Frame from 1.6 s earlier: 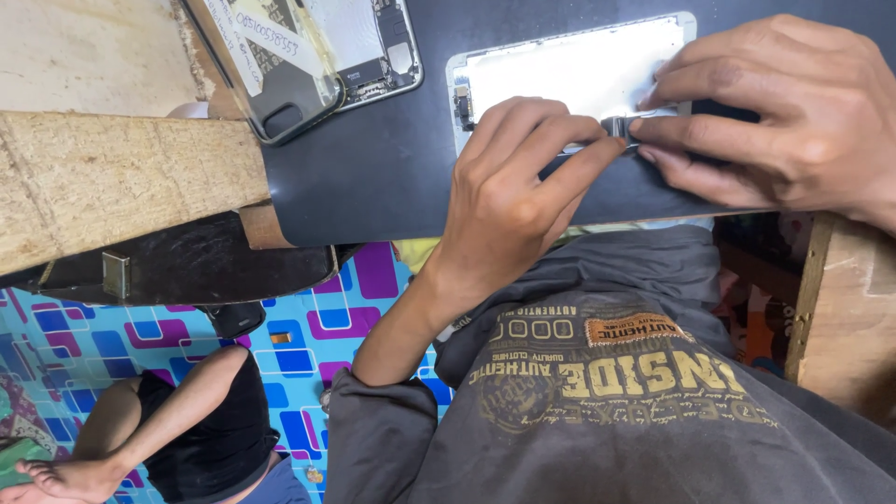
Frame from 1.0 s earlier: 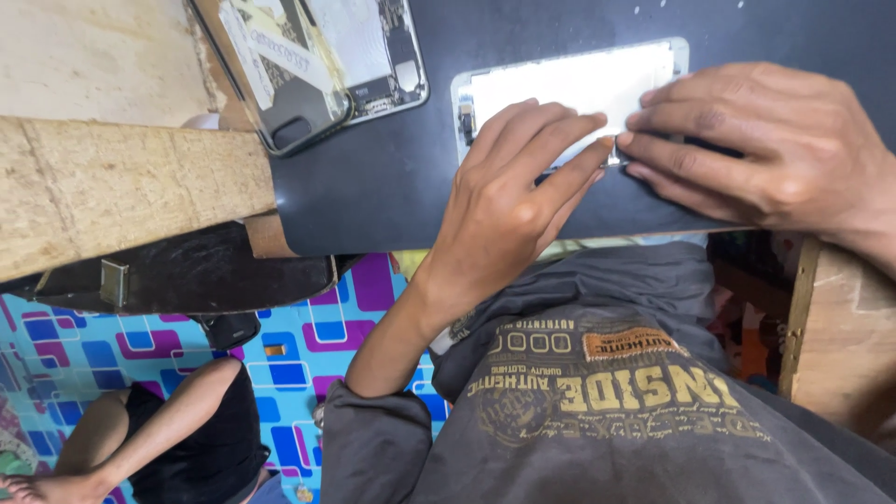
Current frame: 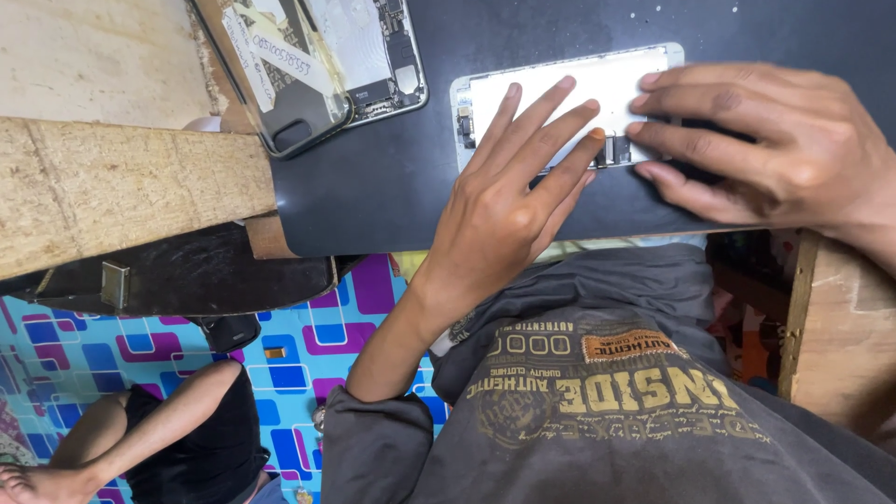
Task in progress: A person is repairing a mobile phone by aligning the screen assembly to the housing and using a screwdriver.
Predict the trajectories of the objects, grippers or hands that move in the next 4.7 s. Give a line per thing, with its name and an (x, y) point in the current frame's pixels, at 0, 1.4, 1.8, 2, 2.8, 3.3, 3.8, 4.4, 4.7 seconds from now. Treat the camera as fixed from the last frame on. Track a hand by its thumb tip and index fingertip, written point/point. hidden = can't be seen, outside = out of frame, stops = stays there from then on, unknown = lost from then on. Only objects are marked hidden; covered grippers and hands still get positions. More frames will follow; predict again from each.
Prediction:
left hand: (592, 169)/(600, 137) (602, 170)/(603, 140) (601, 174)/(607, 136) (602, 176)/(613, 133) (608, 167)/(620, 104) (621, 180)/(633, 99) (624, 181)/(631, 97) (613, 165)/(634, 101) (612, 149)/(621, 141)
right hand: (634, 157)/(630, 132) (681, 180)/(664, 147) (700, 156)/(669, 140) (690, 176)/(662, 143) (680, 174)/(649, 138) (684, 170)/(657, 137) (682, 154)/(647, 123) (654, 157)/(642, 135) (654, 151)/(649, 133)

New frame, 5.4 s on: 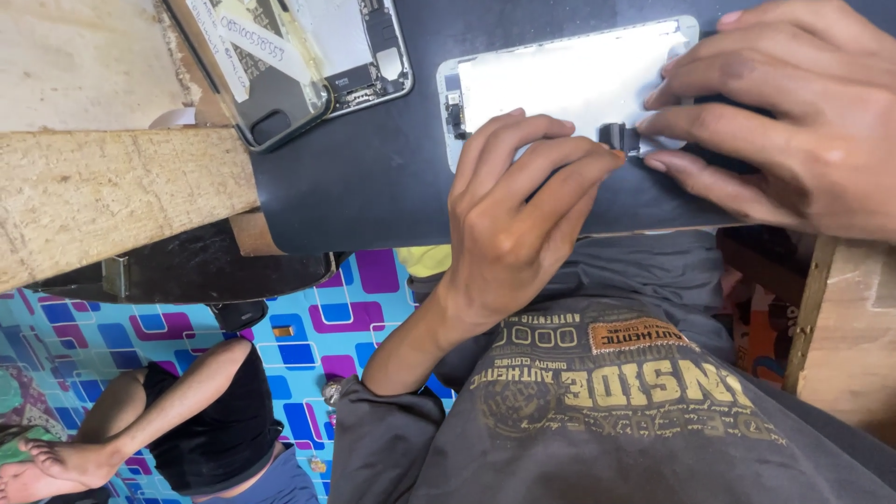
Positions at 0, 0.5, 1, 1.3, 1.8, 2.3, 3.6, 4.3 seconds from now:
left hand: (604, 169)/(612, 158) (591, 151)/(619, 123) (599, 134)/(639, 132) (622, 121)/(648, 116) (617, 128)/(580, 132) (592, 137)/(575, 157) (615, 142)/(613, 131) (595, 141)/(597, 129)
right hand: (641, 160)/(651, 123) (644, 158)/(639, 129) (658, 155)/(649, 138) (660, 154)/(645, 133) (623, 150)/(621, 116) (613, 151)/(616, 126) (622, 164)/(632, 123) (633, 131)/(648, 134)

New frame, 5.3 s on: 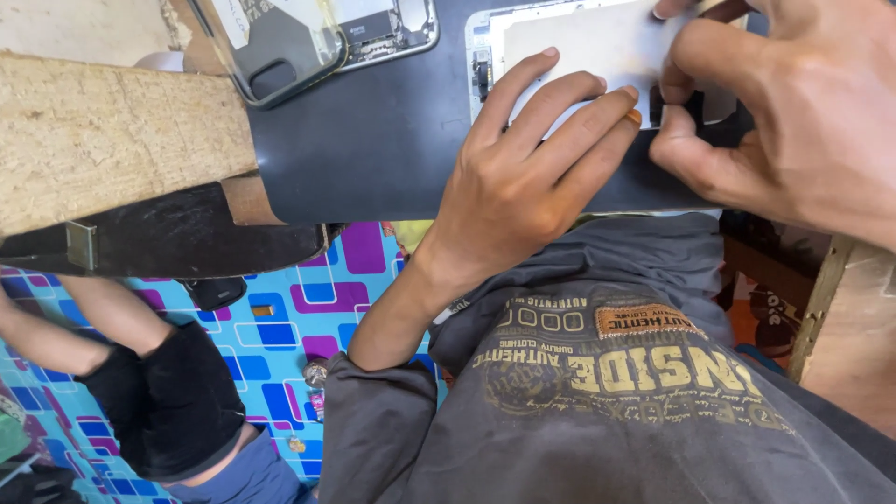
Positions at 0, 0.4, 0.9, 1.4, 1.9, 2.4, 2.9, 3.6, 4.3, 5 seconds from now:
left hand: (619, 131)/(625, 121) (619, 125)/(620, 116) (615, 126)/(614, 124) (618, 124)/(616, 124) (619, 129)/(625, 120) (620, 173)/(603, 159) (636, 156)/(617, 134) (624, 135)/(628, 114) (637, 92)/(638, 112) (650, 77)/(661, 97)

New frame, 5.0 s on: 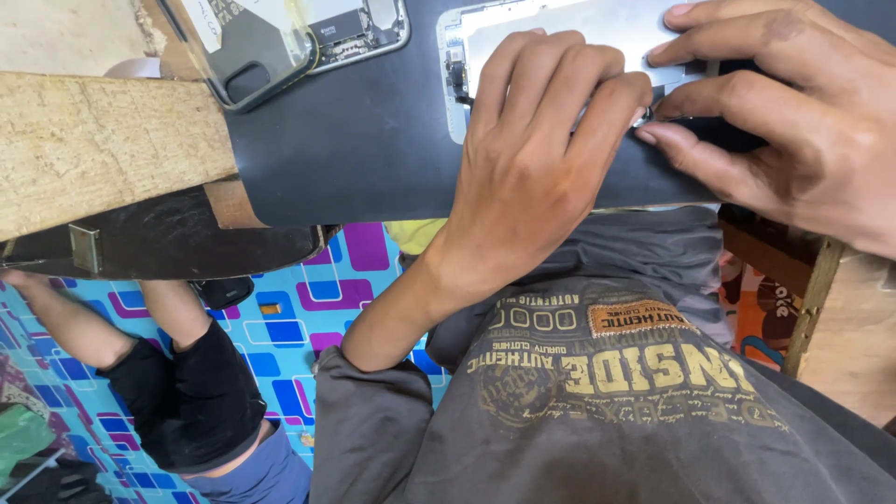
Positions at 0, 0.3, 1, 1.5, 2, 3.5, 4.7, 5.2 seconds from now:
white phone screen assembly with metal backplate: (581, 66) (587, 62) (592, 48) (589, 47) (583, 43) (535, 61) stops
left hand: (615, 72)/(629, 92) (626, 97)/(634, 95) (625, 121)/(618, 91) (623, 122)/(619, 96) (577, 113)/(589, 80) (495, 135)/(485, 89) (419, 2)/outside unknown
right hand: (645, 124)/(661, 105) (644, 125)/(656, 100) (645, 130)/(663, 83) (649, 121)/(656, 95) (657, 123)/(649, 87) (608, 185)/outside (592, 188)/outside (590, 187)/outside

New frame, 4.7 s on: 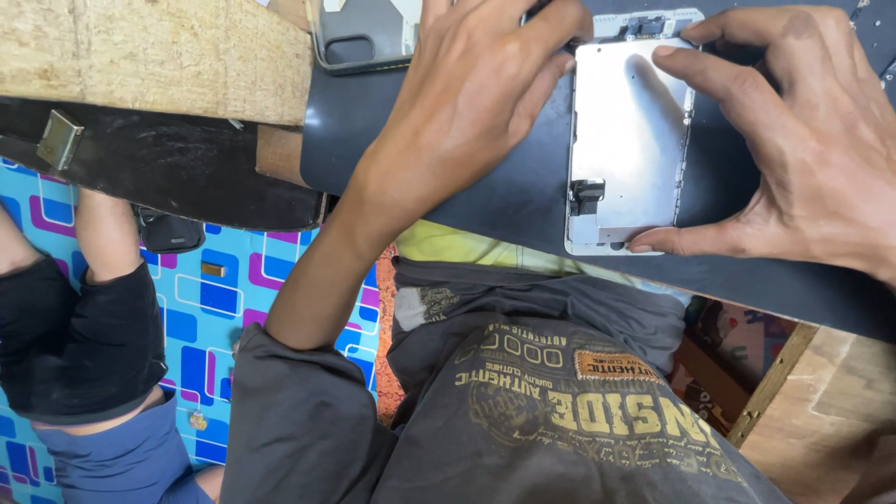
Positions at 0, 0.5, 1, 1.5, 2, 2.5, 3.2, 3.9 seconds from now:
right hand: (635, 250)/(667, 50) (633, 249)/(663, 56) (627, 246)/(664, 72) (629, 250)/(668, 69) (641, 237)/(670, 75) (668, 256)/(626, 220) (647, 238)/(609, 235) (650, 257)/(611, 232)

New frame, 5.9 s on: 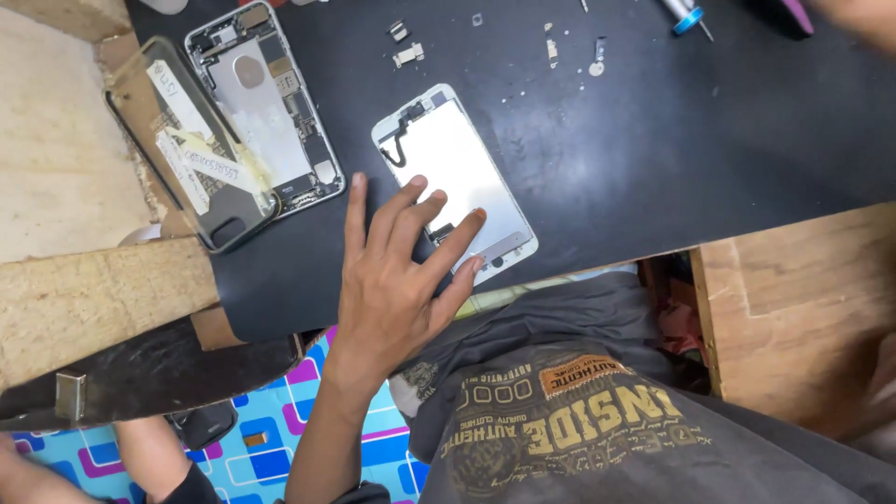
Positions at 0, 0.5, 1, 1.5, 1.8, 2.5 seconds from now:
silver screwdriver with blue cap: (678, 7) (669, 40) (662, 68) (656, 91) (657, 106) (667, 46)

